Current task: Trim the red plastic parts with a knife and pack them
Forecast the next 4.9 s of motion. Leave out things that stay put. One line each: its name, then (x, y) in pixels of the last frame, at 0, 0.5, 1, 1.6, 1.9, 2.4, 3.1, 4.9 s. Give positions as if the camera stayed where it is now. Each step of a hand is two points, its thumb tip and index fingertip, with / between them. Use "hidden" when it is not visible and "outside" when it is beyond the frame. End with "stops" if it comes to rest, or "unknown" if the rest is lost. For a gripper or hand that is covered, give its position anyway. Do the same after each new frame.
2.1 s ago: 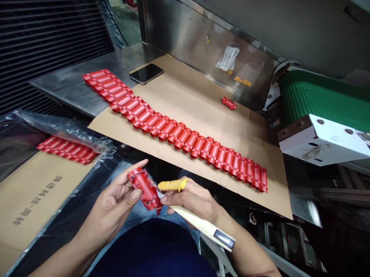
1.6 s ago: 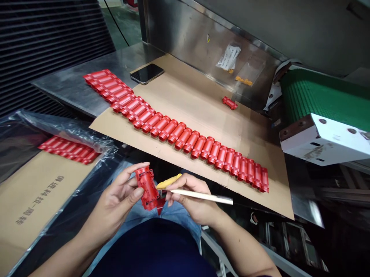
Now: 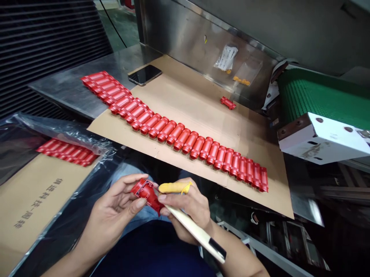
cream-handled trimming knife: (191, 226) (191, 210) (198, 211) (191, 220) (191, 220) (192, 221) (190, 221) (283, 190)
red plastic tube part: (147, 193) (148, 198) (155, 194) (153, 193) (153, 193) (152, 191) (151, 192) (271, 182)
left hand: (146, 197)/(145, 176) (148, 201)/(144, 184) (151, 198)/(149, 179) (156, 195)/(152, 179) (158, 195)/(153, 179) (154, 195)/(149, 179) (154, 196)/(150, 179) (223, 121)/(216, 120)
right hand: (163, 210)/(159, 201) (166, 197)/(162, 191) (176, 199)/(171, 185) (167, 208)/(164, 195) (168, 206)/(165, 195) (168, 204)/(165, 195) (165, 206)/(162, 195) (281, 183)/(271, 189)

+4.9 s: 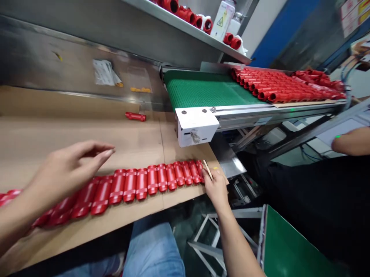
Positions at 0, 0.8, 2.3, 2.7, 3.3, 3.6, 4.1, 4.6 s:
cream-handled trimming knife: (208, 171) (206, 196) outside outside outside outside outside outside
red plastic tube part: (136, 116) (111, 192) outside outside outside outside outside outside
left hand: (111, 150)/(111, 149) (118, 179)/(119, 170) outside outside outside outside outside/(50, 273) outside/(65, 273)
right hand: (204, 167)/(203, 175) (183, 196)/(181, 199) outside outside outside outside outside outside

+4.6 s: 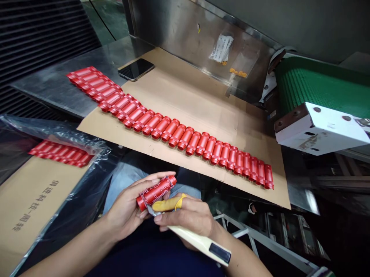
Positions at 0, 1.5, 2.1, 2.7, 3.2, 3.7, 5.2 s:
cream-handled trimming knife: (191, 236) (198, 232) (191, 238) (205, 224) (201, 227) (201, 247) (192, 226)
red plastic tube part: (156, 192) (145, 184) (150, 180) (149, 182) (146, 182) (149, 181) (152, 188)
left hand: (162, 178)/(171, 174) (147, 185)/(135, 180) (151, 176)/(142, 171) (151, 184)/(140, 175) (151, 186)/(138, 178) (152, 181)/(142, 175) (156, 194)/(151, 190)
right hand: (160, 229)/(153, 221) (174, 208)/(169, 202) (171, 207)/(163, 201) (179, 207)/(176, 199) (176, 207)/(173, 200) (160, 241)/(162, 235) (166, 206)/(164, 199)

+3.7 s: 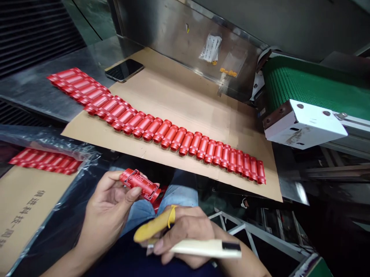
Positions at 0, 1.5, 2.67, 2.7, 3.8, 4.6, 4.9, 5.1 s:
cream-handled trimming knife: (194, 248) (184, 227) (188, 224) (188, 224) (193, 232) (185, 233) (212, 198) (193, 184)
red plastic tube part: (140, 185) (143, 192) (142, 192) (142, 192) (140, 193) (141, 194) (143, 203) (144, 209)
left hand: (143, 185)/(132, 179) (148, 197)/(143, 194) (147, 197)/(143, 193) (147, 197)/(143, 193) (144, 197)/(138, 193) (147, 198)/(140, 195) (145, 190)/(149, 176) (145, 184)/(160, 180)
right hand: (152, 245)/(155, 239) (157, 209)/(154, 203) (160, 210)/(157, 202) (160, 210)/(157, 202) (164, 213)/(161, 206) (157, 212)/(154, 206) (181, 187)/(177, 188) (163, 190)/(167, 192)

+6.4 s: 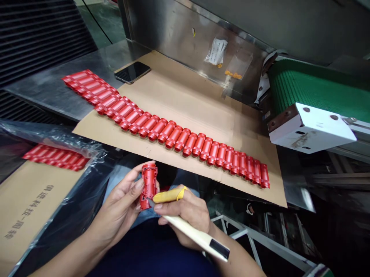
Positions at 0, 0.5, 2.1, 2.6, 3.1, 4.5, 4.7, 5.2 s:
cream-handled trimming knife: (190, 231) (195, 243) (186, 238) (186, 238) (191, 248) (195, 230) (196, 230) (199, 229)
red plastic tube part: (149, 186) (149, 186) (153, 199) (155, 197) (156, 195) (141, 187) (140, 189) (147, 184)
left hand: (148, 177)/(152, 163) (148, 177)/(154, 167) (161, 184)/(171, 180) unknown
right hand: (158, 219)/(155, 214) (153, 261)/(153, 254) (148, 234)/(143, 214) (151, 226)/(148, 217) (147, 276)/(151, 264) (171, 206)/(166, 199) (172, 206)/(167, 199) (193, 267)/(176, 251)

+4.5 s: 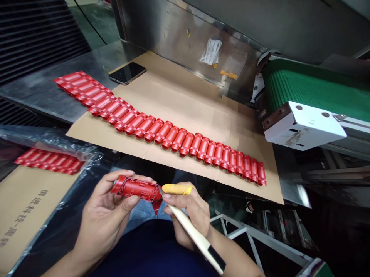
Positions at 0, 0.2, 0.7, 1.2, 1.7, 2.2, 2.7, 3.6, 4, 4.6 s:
cream-handled trimming knife: (192, 230) (193, 230) (195, 228) (191, 232) (187, 237) (200, 220) (195, 226) (194, 234) (201, 188) (189, 238)
red plastic tube part: (136, 189) (136, 191) (143, 186) (137, 190) (138, 191) (141, 188) (138, 187) (145, 187) (143, 191) (139, 198)
left hand: (142, 189)/(132, 174) (147, 193)/(131, 177) (145, 185)/(138, 173) (147, 194)/(131, 181) (146, 194)/(131, 181) (144, 191)/(138, 169) (143, 191)/(137, 170) (146, 183)/(146, 169) unknown
right hand: (168, 207)/(162, 200) (169, 206)/(164, 200) (189, 267)/(172, 251) (168, 205)/(163, 194) (167, 205)/(160, 197) (172, 207)/(168, 199) (168, 208)/(162, 199) (169, 207)/(161, 203) (188, 198)/(184, 195) (161, 213)/(153, 201)

